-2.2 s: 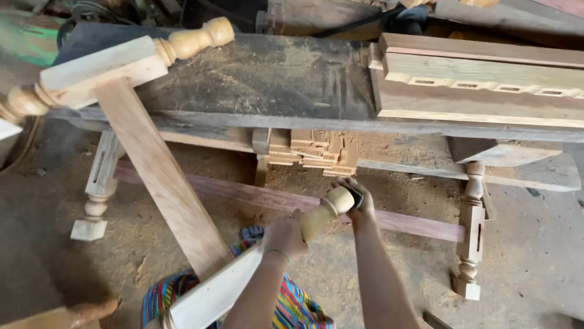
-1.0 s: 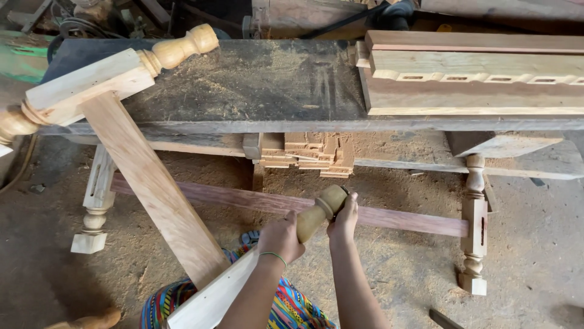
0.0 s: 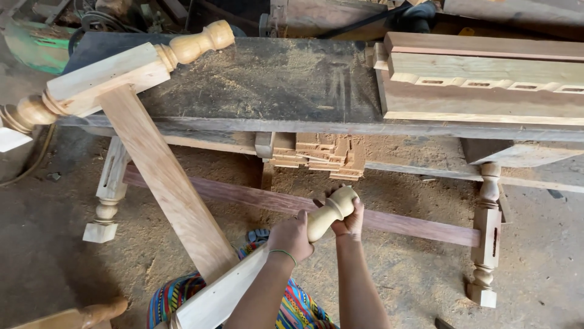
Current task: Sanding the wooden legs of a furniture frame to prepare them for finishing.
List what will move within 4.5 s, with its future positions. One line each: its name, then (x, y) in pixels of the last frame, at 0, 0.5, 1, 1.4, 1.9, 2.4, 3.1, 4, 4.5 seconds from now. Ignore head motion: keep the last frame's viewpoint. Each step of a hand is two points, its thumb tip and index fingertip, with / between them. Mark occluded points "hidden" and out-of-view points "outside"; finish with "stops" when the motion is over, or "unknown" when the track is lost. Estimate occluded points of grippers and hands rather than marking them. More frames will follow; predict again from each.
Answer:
pale wooden H-frame with two turned legs: (168, 180) (168, 179) (168, 179) (168, 178) (169, 185) (167, 189) (163, 186) (187, 193) (238, 216)
small folded piece of sandpaper: hidden hidden (344, 218) (342, 221) (318, 226) (315, 229) (186, 193) (233, 187) (280, 210)
left hand: (307, 245)/(301, 216) (306, 244)/(301, 217) (304, 241)/(300, 214) (303, 241)/(299, 216) (313, 243)/(307, 219) (236, 306)/(213, 272) (208, 298)/(196, 291) (211, 314)/(203, 305) outside
right hand: (358, 199)/(341, 185) (364, 200)/(343, 185) (364, 196)/(341, 198) (354, 205)/(344, 197) (331, 219)/(333, 208) (311, 228)/(311, 213) (200, 211)/(179, 192) (230, 191)/(228, 195) (278, 215)/(273, 215)

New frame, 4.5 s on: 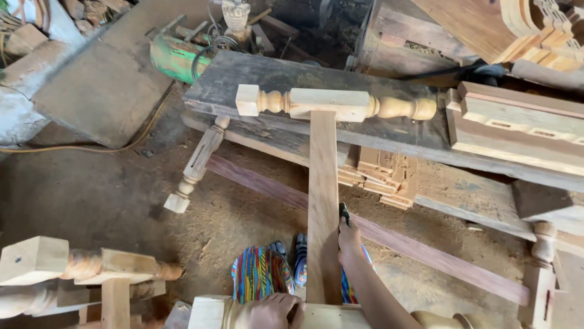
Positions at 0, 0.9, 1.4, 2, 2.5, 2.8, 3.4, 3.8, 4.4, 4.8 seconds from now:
small folded piece of sandpaper: (344, 214) (318, 241) (324, 263) (309, 248) (306, 271) (308, 219) (318, 245) (322, 209) (307, 244) (307, 256)
left hand: (301, 304)/(296, 304) (313, 316)/(297, 296) (314, 315)/(298, 296) (315, 313)/(299, 294) (315, 312)/(292, 285) (315, 310)/(289, 284) (314, 308)/(288, 282) (315, 307)/(288, 282) (315, 309)/(288, 288) (321, 313)/(287, 290)
right hand: (342, 218)/(336, 218) (324, 256)/(313, 248) (337, 280)/(325, 270) (324, 262)/(306, 249) (322, 274)/(306, 275) (311, 229)/(303, 226) (326, 260)/(313, 256) (328, 224)/(317, 218) (314, 263)/(303, 256) (303, 284)/(290, 281)

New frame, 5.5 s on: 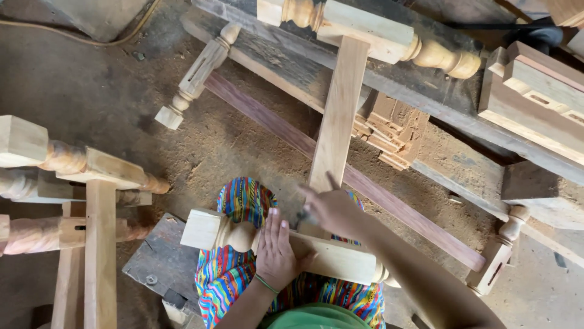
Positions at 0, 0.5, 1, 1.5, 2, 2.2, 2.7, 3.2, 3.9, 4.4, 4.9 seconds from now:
pale wooden H-frame with two turned legs: (335, 135) (329, 136) (333, 132) (335, 135) (332, 135) (332, 132) (328, 139) (330, 129) (323, 127) stops
small folded piece of sandpaper: (306, 214) (307, 218) (308, 222) (311, 218) (315, 214) (325, 170) (306, 208) (320, 151) hidden hidden hidden
left hand: (315, 252)/(284, 220) (314, 251)/(280, 221) (317, 248)/(284, 220) (315, 248)/(286, 216) (311, 247)/(290, 210) (311, 245)/(293, 210) (307, 250)/(289, 216) (322, 191)/(326, 160) (327, 183)/(340, 176) (332, 181)/(334, 191) (328, 205)/(323, 208)
right hand: (311, 215)/(296, 195) (296, 236)/(291, 211) (322, 228)/(320, 201) (301, 258)/(296, 222) (323, 238)/(307, 220) (337, 183)/(318, 168) (319, 223)/(303, 212) (357, 193)/(370, 170) (433, 248)/(435, 244) (429, 252)/(429, 247) (429, 252)/(430, 247)

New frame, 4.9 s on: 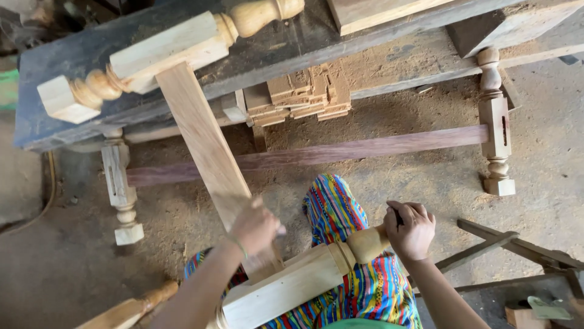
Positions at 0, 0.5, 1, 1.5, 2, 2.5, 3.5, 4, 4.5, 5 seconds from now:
small folded piece of sandpaper: hidden (288, 265) (264, 240) hidden hidden hidden hidden (273, 256) (276, 261) (272, 264)
left hand: (274, 230)/(273, 236) (290, 266)/(285, 266) (277, 236)/(266, 235) (274, 222)/(274, 220) (281, 228)/(275, 229) (282, 235)/(283, 235) (293, 239)/(294, 240) (278, 262)/(271, 250) (267, 257)/(272, 253) (266, 259)/(270, 260)

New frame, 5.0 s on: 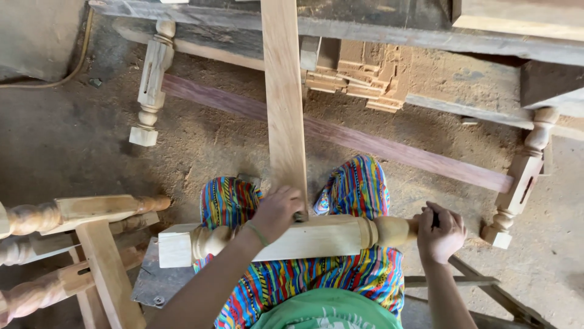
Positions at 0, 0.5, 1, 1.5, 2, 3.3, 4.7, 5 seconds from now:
pale wooden H-frame with two turned legs: (285, 105) (287, 104) (284, 105) (284, 114) (277, 122) (280, 111) (284, 119) (283, 120)
small folded piece of sandpaper: (298, 216) (306, 218) (289, 219) (269, 220) (306, 238) (291, 133) hidden (265, 73)
left hand: (294, 209)/(298, 212) (305, 216)/(308, 214) (315, 208)/(318, 209) (283, 212)/(274, 210) (298, 246)/(285, 226) (287, 224)/(269, 224) (296, 229)/(277, 225) (293, 224)/(275, 222)
right hand: (430, 210)/(426, 208) (429, 212)/(427, 211) (433, 210)/(429, 209) (431, 209)/(434, 203) (316, 241)/(314, 234) (285, 134)/(309, 107) (264, 175)/(257, 142) (253, 73)/(259, 48)

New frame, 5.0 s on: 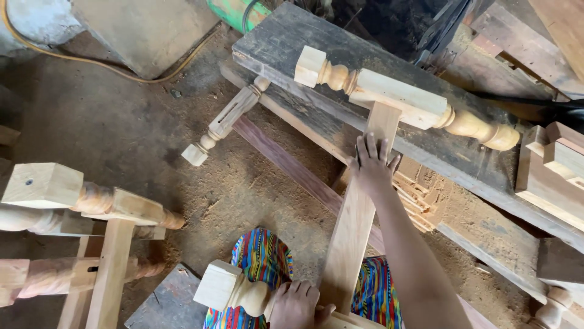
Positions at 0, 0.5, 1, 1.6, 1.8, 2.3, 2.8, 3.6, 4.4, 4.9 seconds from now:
pale wooden H-frame with two turned legs: (360, 207) (362, 201) (363, 202) (360, 210) (360, 203) (360, 205) (359, 204) (353, 206) (343, 208) (343, 209)
small folded piece of sandpaper: (358, 159) hidden hidden (352, 170) (337, 243) (368, 162) (363, 182) (352, 226) (347, 200) hidden
left hand: (332, 307)/(313, 296) (332, 310)/(314, 298) (333, 310)/(315, 299) (331, 307)/(314, 293) (330, 305)/(314, 289) (328, 296)/(314, 286) (328, 295)/(310, 291) (340, 220)/(333, 215) (328, 225)/(325, 220) (328, 225)/(321, 215)
right hand: (349, 156)/(359, 137) (333, 226)/(333, 216) (323, 255)/(329, 247) (350, 173)/(357, 151) (335, 254)/(343, 229) (364, 164)/(378, 148) (355, 188)/(368, 168) (353, 243)/(357, 221) (342, 214)/(350, 189) (355, 135)/(372, 115)

